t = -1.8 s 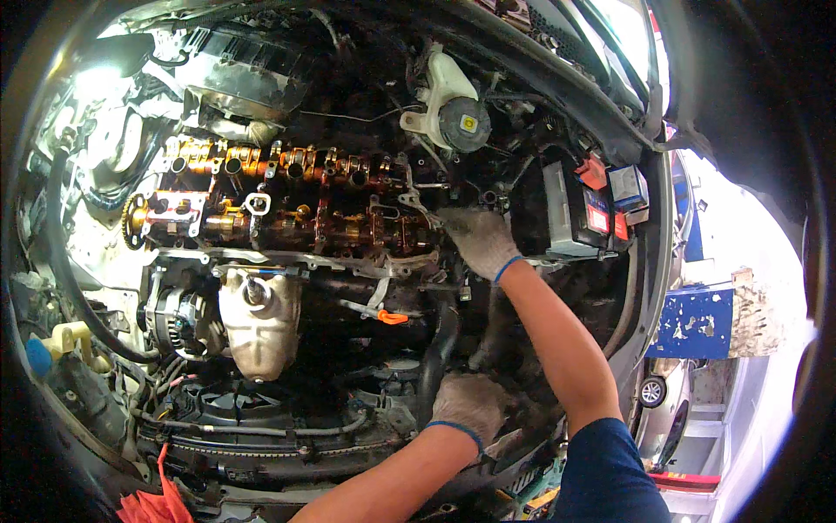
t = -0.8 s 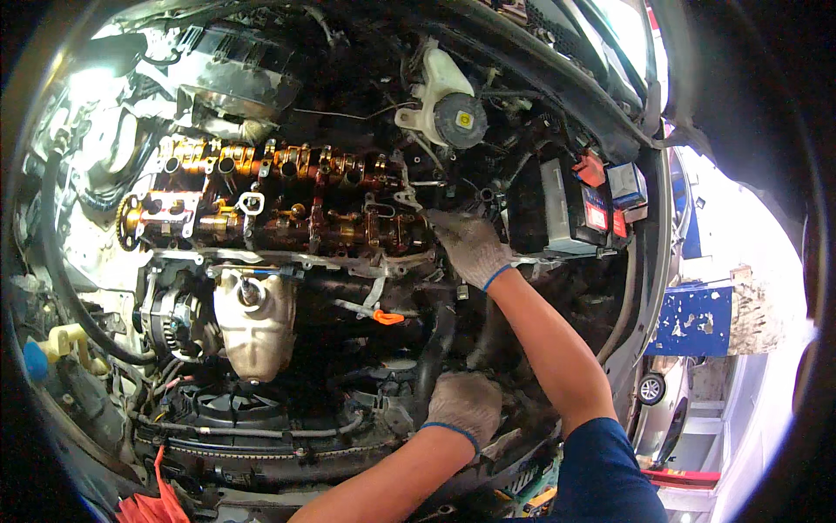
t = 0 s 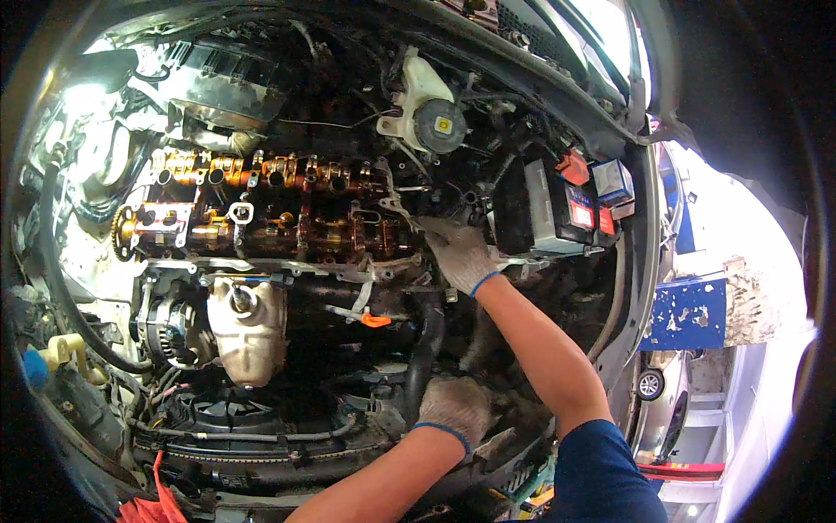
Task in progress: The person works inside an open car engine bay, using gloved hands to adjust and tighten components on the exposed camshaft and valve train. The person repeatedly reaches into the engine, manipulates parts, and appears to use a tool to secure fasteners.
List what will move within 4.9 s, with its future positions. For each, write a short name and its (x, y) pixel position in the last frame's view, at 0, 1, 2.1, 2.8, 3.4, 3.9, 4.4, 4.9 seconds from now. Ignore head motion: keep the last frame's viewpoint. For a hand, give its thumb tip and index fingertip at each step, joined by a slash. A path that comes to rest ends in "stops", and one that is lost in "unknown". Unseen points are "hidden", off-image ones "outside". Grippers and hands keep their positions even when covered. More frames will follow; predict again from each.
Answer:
flat metal scraper blade: (417, 224) (422, 199) (415, 205) (492, 221) (532, 301) (433, 222) (447, 227) (413, 223)
right hand: (429, 234)/(422, 221) (416, 218)/(418, 218) (415, 205)/(420, 212) (474, 237)/(476, 236) (519, 321)/(519, 315) (428, 236)/(436, 228) (443, 234)/(453, 229) (419, 232)/(419, 222)

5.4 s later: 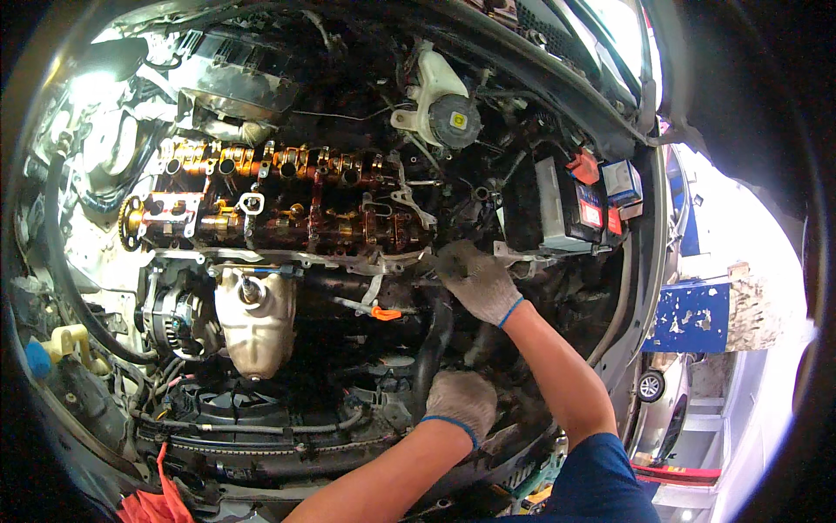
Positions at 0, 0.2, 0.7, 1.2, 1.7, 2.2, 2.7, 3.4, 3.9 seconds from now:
flat metal scraper blade: (435, 260) (423, 258) (408, 257) (402, 259) (385, 265) (409, 276) (387, 252) (405, 306) (392, 263)
left hand: (478, 405)/(472, 407) (473, 408)/(466, 409) (465, 410)/(459, 411) (461, 414)/(456, 415) (464, 415)/(460, 417) (469, 410)/(462, 413) (480, 400)/(474, 401) (481, 404)/(474, 404) (471, 408)/(464, 412)
right hand: (444, 269)/(443, 258) (431, 263)/(429, 253) (424, 263)/(420, 256) (415, 267)/(406, 261) (398, 274)/(389, 267) (417, 283)/(420, 268) (378, 267)/(395, 261) (406, 332)/(411, 307) (406, 280)/(401, 260)

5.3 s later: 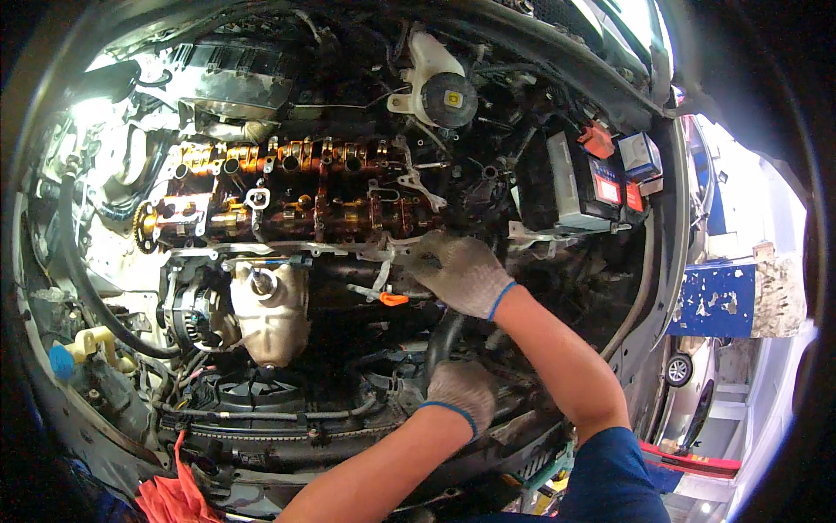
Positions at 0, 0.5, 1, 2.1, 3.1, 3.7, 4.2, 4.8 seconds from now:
flat metal scraper blade: (404, 258) (393, 223) (396, 239) (414, 242) (396, 246) (430, 241) (447, 232) (442, 232)
left hand: (479, 396)/(473, 397) (474, 418)/(469, 403) (485, 398)/(478, 400) (504, 388)/(500, 389) (503, 393)/(499, 392) (495, 399)/(489, 398) (488, 405)/(482, 405) (485, 408)/(480, 410)
right hand: (415, 268)/(414, 254) (424, 236)/(419, 228) (415, 244)/(411, 235) (425, 237)/(428, 231) (413, 249)/(414, 243) (442, 252)/(431, 237) (453, 247)/(441, 234) (448, 251)/(432, 238)

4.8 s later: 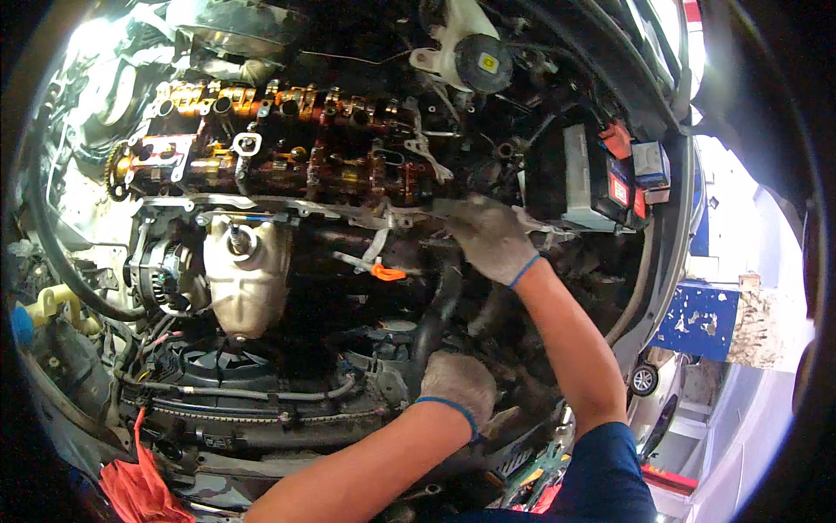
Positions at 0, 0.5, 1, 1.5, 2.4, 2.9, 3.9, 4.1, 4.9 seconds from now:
flat metal scraper blade: (444, 207) (445, 209) (433, 211) (418, 212) (455, 208) (445, 207) (458, 225) (449, 214) (398, 215)
right hand: (448, 227)/(433, 212) (443, 224)/(429, 210) (439, 228)/(423, 214) (443, 230)/(423, 210) (463, 224)/(444, 209) (467, 225)/(449, 216) (467, 236)/(455, 227) (458, 229)/(447, 215) (411, 234)/(404, 214)

